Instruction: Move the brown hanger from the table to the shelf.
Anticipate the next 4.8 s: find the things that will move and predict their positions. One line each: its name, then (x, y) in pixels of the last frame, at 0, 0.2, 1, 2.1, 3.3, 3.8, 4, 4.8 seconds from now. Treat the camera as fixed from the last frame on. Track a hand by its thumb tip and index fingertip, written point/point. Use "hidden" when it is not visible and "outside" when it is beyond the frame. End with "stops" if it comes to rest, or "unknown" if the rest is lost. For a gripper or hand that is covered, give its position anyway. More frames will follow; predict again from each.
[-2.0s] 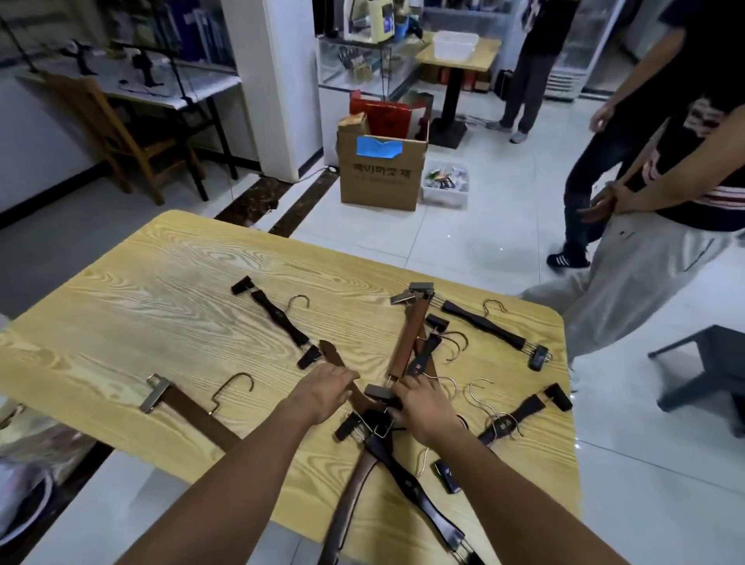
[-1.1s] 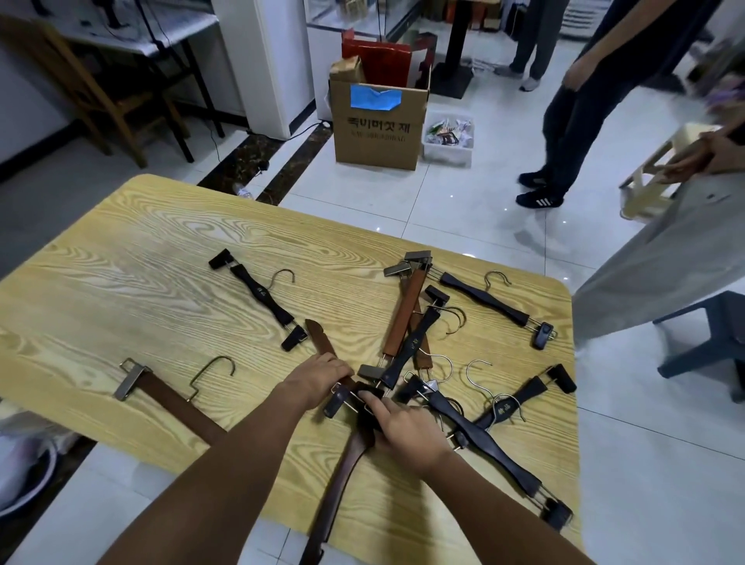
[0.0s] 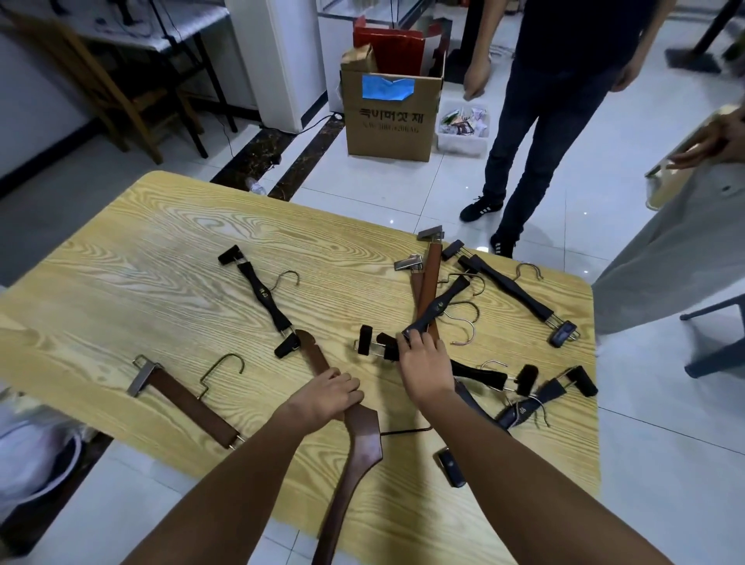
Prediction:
brown wooden coat hanger: (364, 435) (359, 436) (303, 427) (143, 369) (19, 342) outside outside outside
brown wooden clip hanger: (192, 408) (192, 408) (192, 408) (192, 408) (186, 391) (190, 337) (175, 311) (47, 228)
left hand: (320, 440)/(336, 418) (327, 422)/(340, 409) (228, 427)/(271, 400) (116, 396)/(101, 364) outside outside outside outside
right hand: (410, 355)/(402, 321) (411, 365)/(401, 323) (378, 349)/(387, 332) (312, 341)/(308, 323) (217, 401)/(217, 384) (179, 351)/(207, 328) (158, 319)/(191, 298) (17, 240)/(77, 213)

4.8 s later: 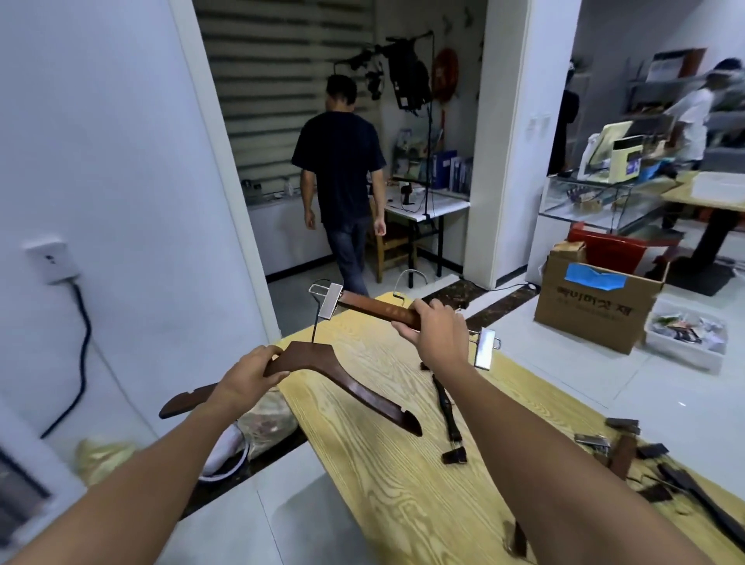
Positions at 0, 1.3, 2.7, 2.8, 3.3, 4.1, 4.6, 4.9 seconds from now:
brown wooden clip hanger: (402, 317) outside hidden hidden hidden hidden hidden hidden
right hand: (394, 318)/(415, 314) outside unknown

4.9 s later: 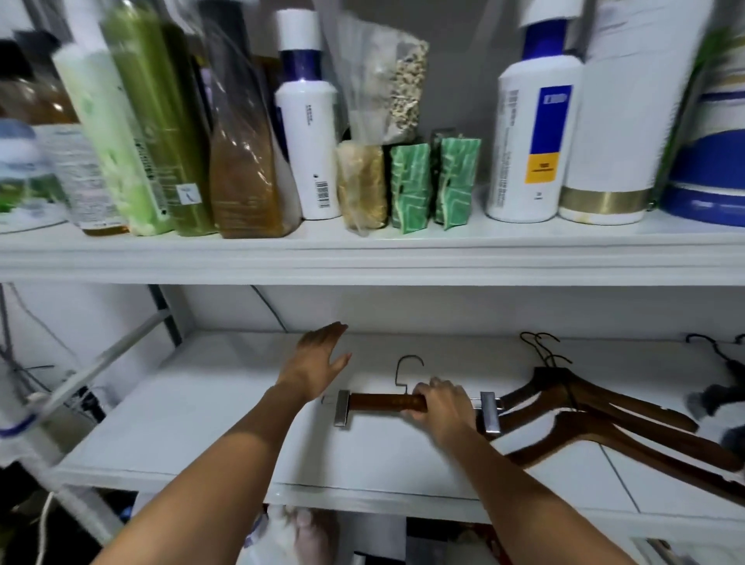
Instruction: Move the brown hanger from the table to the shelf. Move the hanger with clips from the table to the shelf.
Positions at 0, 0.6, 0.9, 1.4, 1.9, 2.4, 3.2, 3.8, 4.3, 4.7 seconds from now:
brown wooden clip hanger: (410, 403) (388, 409) (390, 405) (402, 398) (402, 398) hidden hidden hidden hidden hidden
left hand: (349, 349)/(344, 319) (340, 363)/(337, 338) (339, 361)/(339, 336) (455, 351)/(457, 319) outside unknown
right hand: (402, 407)/(416, 395) (378, 405)/(390, 394) (385, 398)/(393, 384) (494, 369)/(499, 338) outside unknown

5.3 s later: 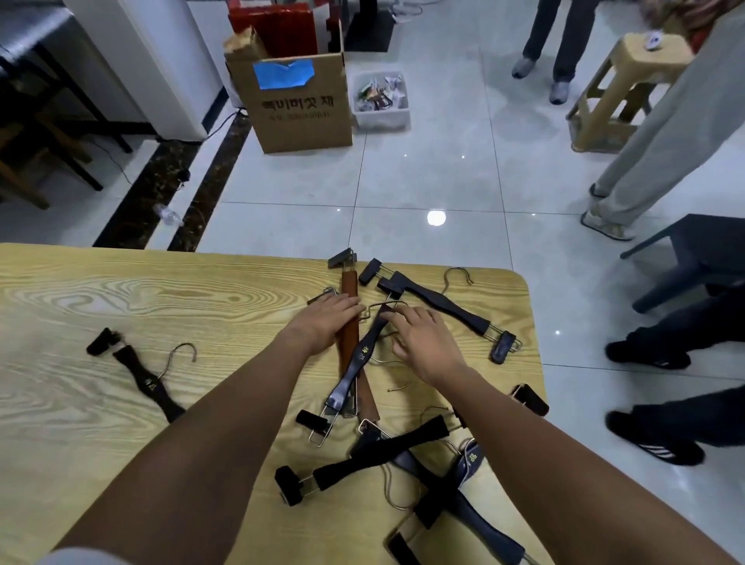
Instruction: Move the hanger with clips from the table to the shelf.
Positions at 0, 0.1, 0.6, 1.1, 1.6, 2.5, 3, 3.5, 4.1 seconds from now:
brown wooden clip hanger: (349, 332) (349, 332) (344, 329) (347, 331) (327, 312) (248, 325) (247, 327) (214, 333) (165, 347)
brown wooden clip hanger: (361, 382) (361, 382) (361, 382) (361, 382) (361, 382) (361, 382) (347, 356) (298, 367) (272, 352)
black clip hanger: (362, 354) (362, 354) (357, 360) (363, 366) (390, 359) (400, 381) (402, 371) stops
left hand: (334, 328)/(366, 297) (334, 327)/(366, 296) (328, 339)/(349, 322) (346, 323)/(363, 314) (311, 330)/(327, 301) (256, 333)/(252, 303) (253, 333)/(250, 304) (217, 341)/(214, 314) (177, 354)/(171, 321)
right hand: (392, 335)/(383, 309) (389, 339)/(377, 314) (371, 358)/(351, 345) (383, 357)/(366, 349) (416, 371)/(396, 351) (400, 355)/(384, 348) (356, 368)/(357, 350) (328, 366)/(317, 350) (285, 355)/(281, 329)

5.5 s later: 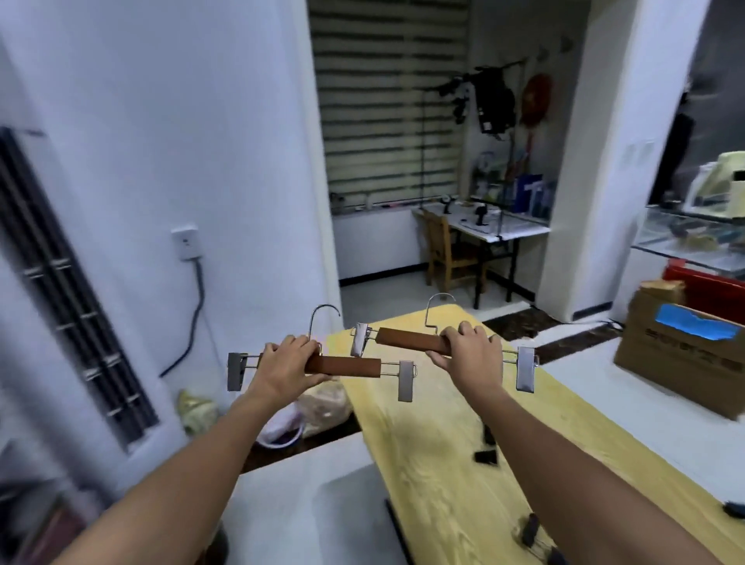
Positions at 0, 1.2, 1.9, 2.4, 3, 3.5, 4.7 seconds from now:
brown wooden clip hanger: (436, 343) outside hidden hidden hidden hidden hidden
right hand: (430, 354)/(448, 344) outside unknown

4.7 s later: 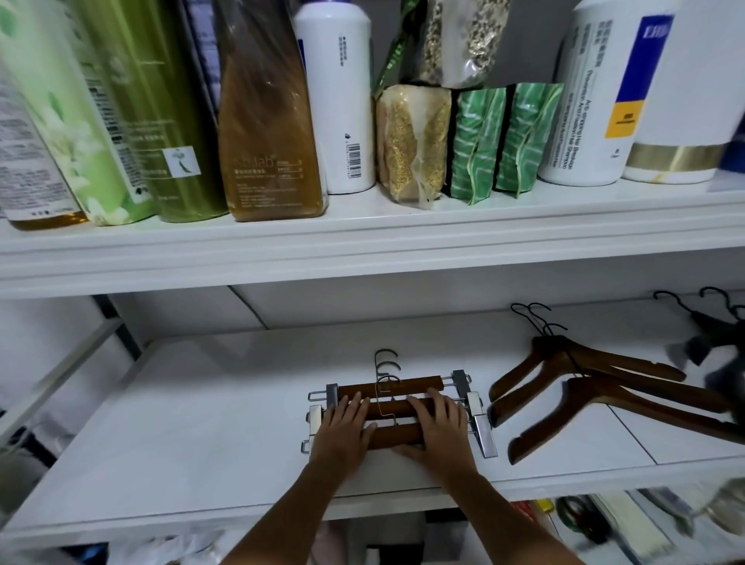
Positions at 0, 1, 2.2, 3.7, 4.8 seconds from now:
brown wooden clip hanger: (396, 435) (409, 426) hidden hidden hidden
left hand: (381, 417)/(365, 389) (407, 373)/(393, 346) unknown
right hand: (387, 451)/(411, 425) (436, 394)/(447, 357) unknown

